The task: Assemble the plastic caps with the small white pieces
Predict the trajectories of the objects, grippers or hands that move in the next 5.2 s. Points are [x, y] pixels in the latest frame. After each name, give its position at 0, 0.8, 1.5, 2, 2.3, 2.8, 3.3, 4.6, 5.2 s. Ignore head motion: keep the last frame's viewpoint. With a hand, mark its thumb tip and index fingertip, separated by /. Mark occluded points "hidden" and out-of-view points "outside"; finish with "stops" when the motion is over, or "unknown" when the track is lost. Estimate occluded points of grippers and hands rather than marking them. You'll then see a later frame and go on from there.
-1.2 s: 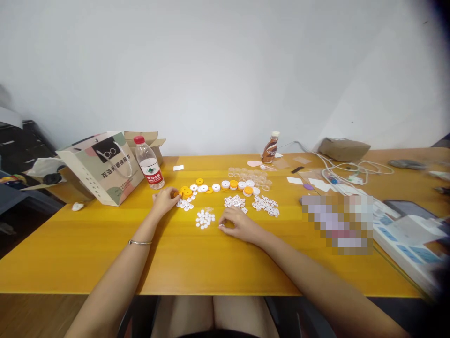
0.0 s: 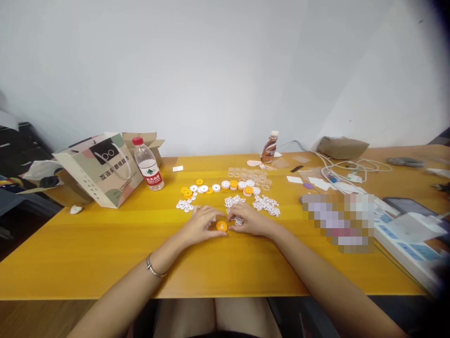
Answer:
left hand: [225, 231]/[226, 217] [206, 209]/[208, 211] [209, 211]/[208, 211] [219, 213]/[218, 215] [219, 215]/[220, 216] [221, 218]/[224, 215] [221, 226]/[222, 226] [218, 225]/[219, 225] [217, 231]/[221, 231]
right hand: [231, 226]/[230, 222] [235, 215]/[229, 219] [232, 214]/[226, 217] [222, 217]/[223, 217] [223, 215]/[224, 218] [223, 215]/[224, 219] [225, 236]/[220, 212] [223, 233]/[220, 227] [223, 234]/[219, 230]

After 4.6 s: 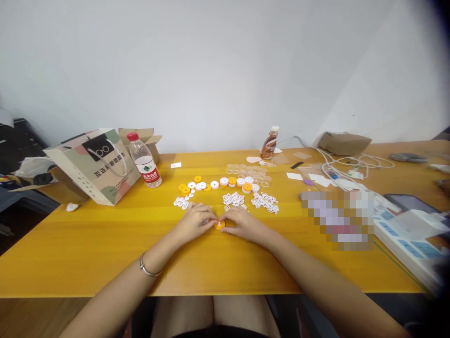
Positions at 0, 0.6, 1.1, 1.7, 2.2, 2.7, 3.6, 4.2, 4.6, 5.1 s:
orange plastic cap: [220, 225] [220, 226] [219, 226] [219, 225] [221, 223] [215, 206] [218, 201] [215, 208] stops
left hand: [217, 221]/[218, 222] [216, 228]/[220, 227] [216, 231]/[217, 230] [217, 229]/[217, 228] [220, 224]/[218, 224] [212, 207]/[211, 208] [206, 215]/[207, 215] [208, 210]/[210, 209] [210, 215]/[215, 214] [204, 207]/[208, 207]
right hand: [222, 230]/[219, 224] [222, 230]/[218, 226] [220, 229]/[218, 230] [221, 227]/[223, 228] [222, 230]/[222, 230] [215, 209]/[211, 204] [220, 202]/[220, 197] [216, 211]/[214, 203] stops

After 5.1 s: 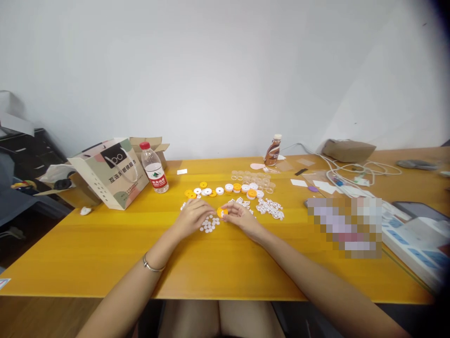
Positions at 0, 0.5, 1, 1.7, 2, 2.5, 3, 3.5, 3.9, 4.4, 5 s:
orange plastic cap: [222, 212] [224, 216] [220, 218] [220, 221] [219, 220] [223, 214] [224, 209] [225, 210] stops
small white gear: hidden [204, 226] [213, 213] [217, 218] [217, 219] [223, 211] hidden hidden hidden hidden hidden
left hand: [210, 213]/[215, 212] [204, 231]/[201, 229] [211, 215]/[211, 216] [217, 219]/[214, 220] [216, 214]/[214, 212] [222, 219]/[224, 215] [224, 215]/[226, 214] [224, 212]/[224, 212] [222, 210]/[222, 212] [222, 211]/[216, 207] [223, 212]/[220, 209]
right hand: [223, 217]/[223, 208] [223, 217]/[226, 211] [220, 222]/[221, 213] [218, 224]/[219, 214] [219, 223]/[219, 214] [225, 209]/[228, 208] stops

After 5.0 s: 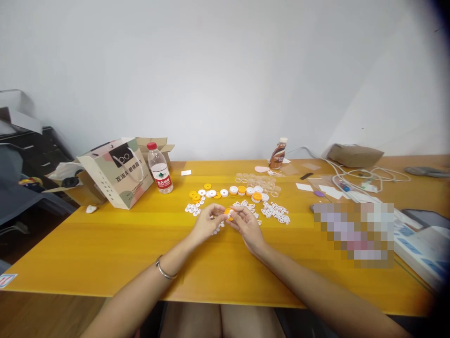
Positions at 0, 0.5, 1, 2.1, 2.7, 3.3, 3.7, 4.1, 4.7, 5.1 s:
white plastic cap: [233, 190] [233, 190] [233, 190] [236, 189] [232, 190] [222, 208] [226, 213] [226, 217] [224, 217] [223, 219]
left hand: [229, 215]/[225, 211] [229, 215]/[225, 212] [229, 215]/[225, 212] [231, 190]/[231, 186] [231, 191]/[227, 183] [219, 207]/[221, 201] [224, 221]/[226, 206] [221, 221]/[229, 210] [222, 219]/[224, 213] [224, 221]/[224, 214]
right hand: [232, 212]/[232, 209] [229, 215]/[231, 209] [229, 214]/[229, 209] [228, 218]/[229, 209] [228, 219]/[229, 209] [226, 220]/[226, 210] [225, 221]/[226, 210] [226, 223]/[228, 213] [226, 222]/[224, 215] [225, 228]/[220, 215]

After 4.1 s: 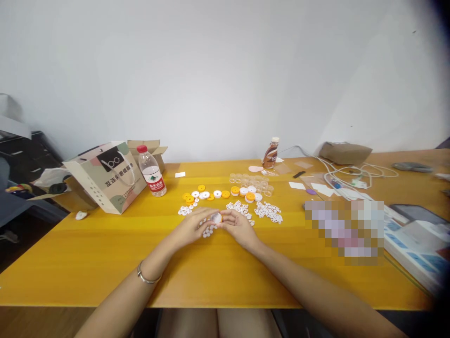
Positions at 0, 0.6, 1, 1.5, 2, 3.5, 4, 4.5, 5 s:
white plastic cap: [217, 219] [215, 219] [214, 220] [215, 220] [217, 221] [219, 218] [218, 222] [218, 218] [222, 239]
left hand: [213, 223]/[220, 211] [214, 220]/[217, 215] [215, 223]/[216, 216] [216, 224]/[217, 215] [219, 225]/[220, 219] [222, 217]/[211, 219] [221, 221]/[210, 221] [224, 221]/[213, 220] [222, 245]/[220, 239]
right hand: [218, 224]/[221, 214] [218, 224]/[216, 217] [216, 230]/[212, 217] [216, 228]/[214, 216] [217, 229]/[216, 219] [220, 227]/[212, 217] [217, 231]/[210, 224] [218, 227]/[213, 212] [238, 205]/[234, 196]

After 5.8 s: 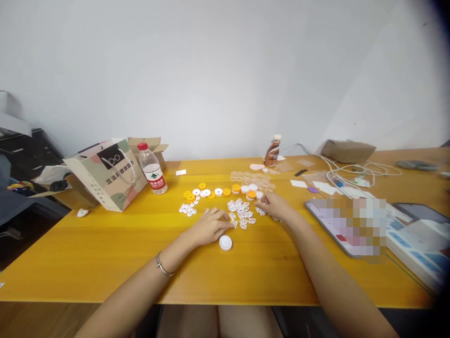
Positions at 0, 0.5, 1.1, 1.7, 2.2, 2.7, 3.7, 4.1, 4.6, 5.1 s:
white perforated plastic piece: [233, 224] [229, 224] [228, 225] [219, 214] [221, 215] [221, 218] [221, 217] [221, 216] [222, 214] [233, 202]
white perforated plastic piece: hidden [256, 204] [247, 192] [234, 203] [226, 215] [223, 219] [222, 218] [222, 217] [223, 215] [233, 203]
left hand: [229, 228]/[236, 227] [228, 227]/[227, 227] [226, 225]/[225, 226] [220, 216]/[219, 216] [220, 215]/[226, 209] [219, 217]/[224, 212] [220, 216]/[225, 211] [222, 215]/[222, 211] [221, 213]/[222, 211] [225, 224]/[235, 214]
right hand: [257, 202]/[262, 203] [257, 208]/[258, 208] [247, 196]/[246, 193] [233, 205]/[236, 199] [227, 213]/[224, 209] [226, 218]/[220, 212] [224, 217]/[220, 211] [224, 217]/[220, 209] [226, 213]/[222, 211] [235, 202]/[234, 200]

